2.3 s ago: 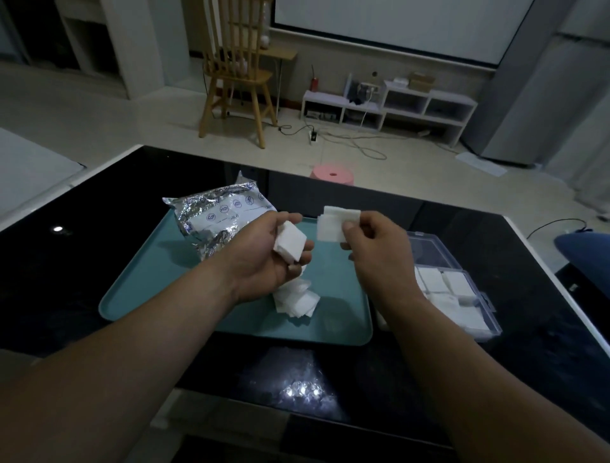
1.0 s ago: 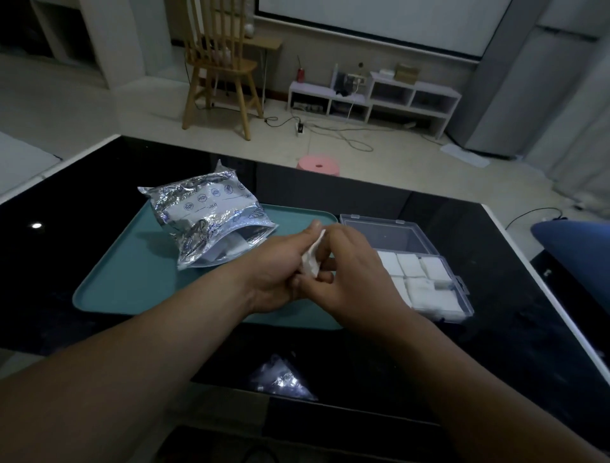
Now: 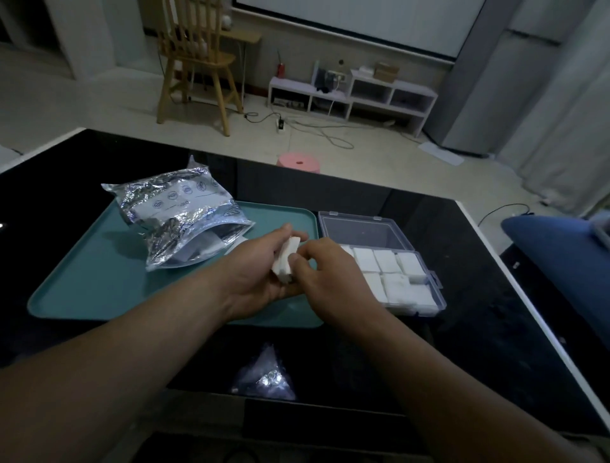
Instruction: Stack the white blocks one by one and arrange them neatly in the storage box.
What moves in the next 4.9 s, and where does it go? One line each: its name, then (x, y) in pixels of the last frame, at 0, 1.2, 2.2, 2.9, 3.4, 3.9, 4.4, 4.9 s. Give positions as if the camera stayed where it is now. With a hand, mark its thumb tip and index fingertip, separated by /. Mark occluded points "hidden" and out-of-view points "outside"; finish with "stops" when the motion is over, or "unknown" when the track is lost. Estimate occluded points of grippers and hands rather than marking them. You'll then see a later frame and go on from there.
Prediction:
stack of white square blocks: (287, 259) (196, 207) (287, 240) (375, 252) (415, 249) (449, 272) (433, 289) (432, 292)
left hand: (292, 225)/(311, 235) (226, 185)/(226, 189) (296, 221)/(293, 220) (366, 227)/(380, 228) (400, 253)/(403, 227) (410, 285)/(413, 282) (403, 288)/(408, 285) (415, 291)/(417, 282)
right hand: (294, 253)/(296, 265) (270, 243)/(266, 244) (300, 238)/(312, 253) (373, 250)/(372, 242) (402, 255)/(389, 249) (451, 272)/(451, 267) (428, 287)/(432, 281) (428, 286)/(437, 284)

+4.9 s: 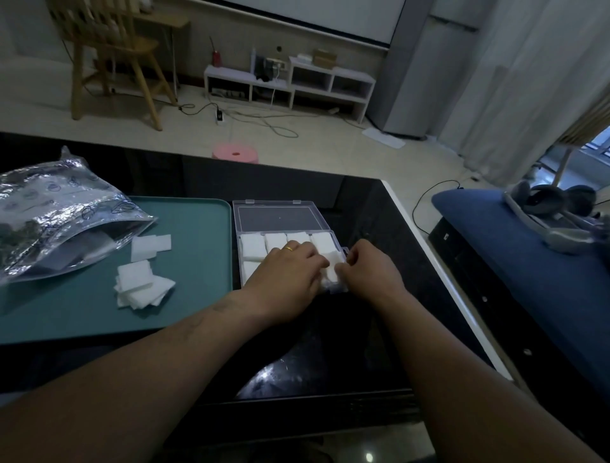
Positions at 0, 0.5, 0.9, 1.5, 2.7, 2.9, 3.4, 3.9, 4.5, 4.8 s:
stack of white square blocks: (333, 269) (337, 272) (334, 273) (316, 266) stops
bunch of white square blocks: (143, 285) (143, 285) (143, 285) (143, 285) (143, 269) (126, 240) (98, 262) (167, 257) (190, 265) (186, 269)
left hand: (321, 271)/(326, 262) (329, 296)/(331, 273) (328, 296)/(334, 262) (163, 225)/(185, 211) (106, 261)/(107, 259) (155, 227)/(149, 235) (107, 231)/(115, 225) (187, 232)/(174, 231) (213, 241)/(227, 234) (206, 249)/(211, 245)
right hand: (340, 264)/(349, 261) (338, 259)/(348, 265) (341, 254)/(347, 262) (292, 230)/(300, 239) (160, 276)/(179, 277) (131, 257)/(142, 255) (155, 274)/(161, 264) (180, 241)/(183, 249) (195, 264)/(220, 257) (206, 264)/(213, 279)

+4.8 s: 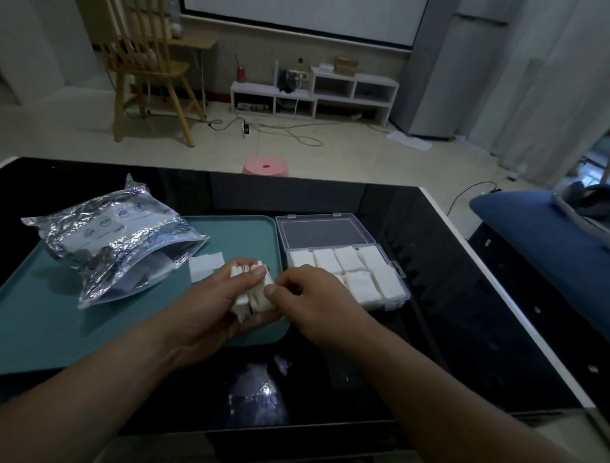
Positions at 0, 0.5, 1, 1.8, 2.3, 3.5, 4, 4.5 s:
bunch of white square blocks: (252, 291) (295, 263) (298, 244) (293, 247) (293, 249) (266, 254) (277, 250) (284, 232)
white square block: hidden (303, 257) (371, 240) (373, 258) stops
white square block: hidden hidden hidden hidden (301, 249) (307, 286) (306, 291) (306, 291)
left hand: (268, 271)/(272, 266) (300, 262)/(306, 251) (306, 235)/(308, 231) (301, 227)/(302, 228) (299, 233)/(310, 227) (272, 233)/(279, 237) (284, 230)/(292, 228) (296, 238)/(306, 220)
right hand: (269, 285)/(275, 300) (314, 265)/(318, 279) (381, 246)/(384, 254) (380, 237)/(380, 240) (305, 247)/(307, 260) (318, 275)/(321, 274) (322, 226)/(320, 236) (351, 224)/(349, 230)

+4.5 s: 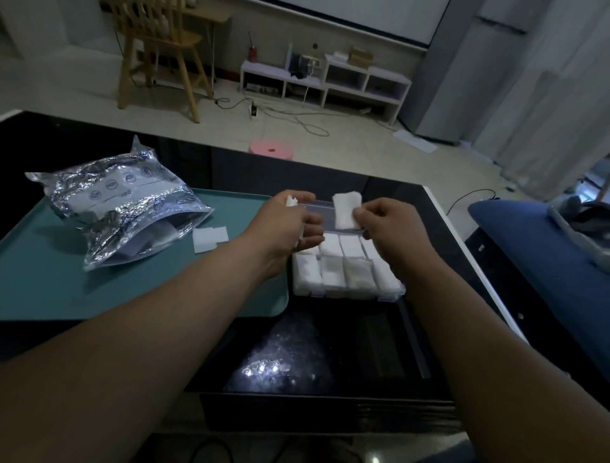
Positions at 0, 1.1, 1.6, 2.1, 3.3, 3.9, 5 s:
bunch of white square blocks: (294, 210) (313, 233) (309, 225) (284, 209) (307, 237) hidden hidden
white square block: hidden (318, 235) (397, 223) (336, 269) hidden hidden hidden
left hand: (303, 219)/(315, 202) (321, 214)/(332, 210) (315, 207)/(327, 210) (285, 195)/(304, 198) (305, 231)/(306, 219) (335, 270)/(345, 244) (338, 230)/(325, 204)
right hand: (358, 210)/(356, 217) (326, 228)/(324, 236) (400, 228)/(396, 232) (346, 273)/(356, 274) (315, 238)/(319, 238) (369, 261)/(365, 250) (384, 224)/(376, 236)

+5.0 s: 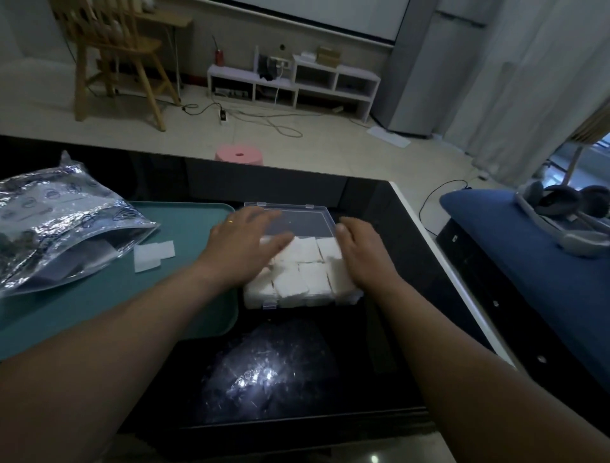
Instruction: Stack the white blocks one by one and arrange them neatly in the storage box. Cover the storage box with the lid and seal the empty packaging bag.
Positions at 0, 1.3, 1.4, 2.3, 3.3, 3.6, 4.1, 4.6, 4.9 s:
silver foil packaging bag: (59, 227) (59, 227) (59, 227) (59, 227) (59, 227) (29, 201) (75, 218) (87, 202) (97, 205)
clear plastic storage box with hinged lid: (299, 258) (306, 276) (308, 276) (310, 274) (294, 261) (248, 265) stops
left hand: (289, 235)/(276, 209) (273, 292)/(273, 263) (271, 290)/(275, 261) (288, 301)/(274, 264) (274, 291)/(267, 244) (91, 260)/(80, 239) (35, 272)/outside (13, 237)/(12, 236) (3, 215)/outside
right hand: (340, 225)/(334, 238) (353, 283)/(350, 270) (355, 281)/(351, 272) (345, 298)/(351, 274) (321, 260)/(343, 240) (160, 253)/(167, 253) (138, 257)/(146, 259) (75, 236)/(82, 236) (72, 253)/(92, 248)

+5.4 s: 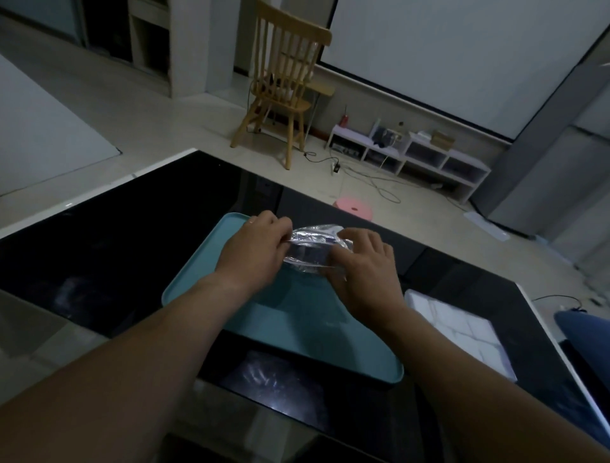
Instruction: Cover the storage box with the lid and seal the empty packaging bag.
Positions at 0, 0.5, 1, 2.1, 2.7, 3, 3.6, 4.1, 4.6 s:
silver foil packaging bag: (313, 246) (312, 259) (315, 255) (317, 271) (314, 270) (294, 252) (276, 252) (275, 264) (267, 240)
left hand: (290, 242)/(287, 241) (292, 220)/(288, 228) (278, 211)/(277, 218) (295, 217)/(293, 223) (289, 216)/(292, 221) (263, 203)/(267, 206) (237, 186)/(247, 190) (307, 257)/(305, 225) (272, 249)/(270, 220)
right hand: (323, 270)/(330, 258) (347, 256)/(351, 256) (372, 249)/(380, 257) (300, 207)/(293, 208) (308, 215)/(306, 223) (346, 242)/(346, 253) (334, 280)/(334, 281) (322, 318)/(319, 308) (296, 283)/(295, 275)

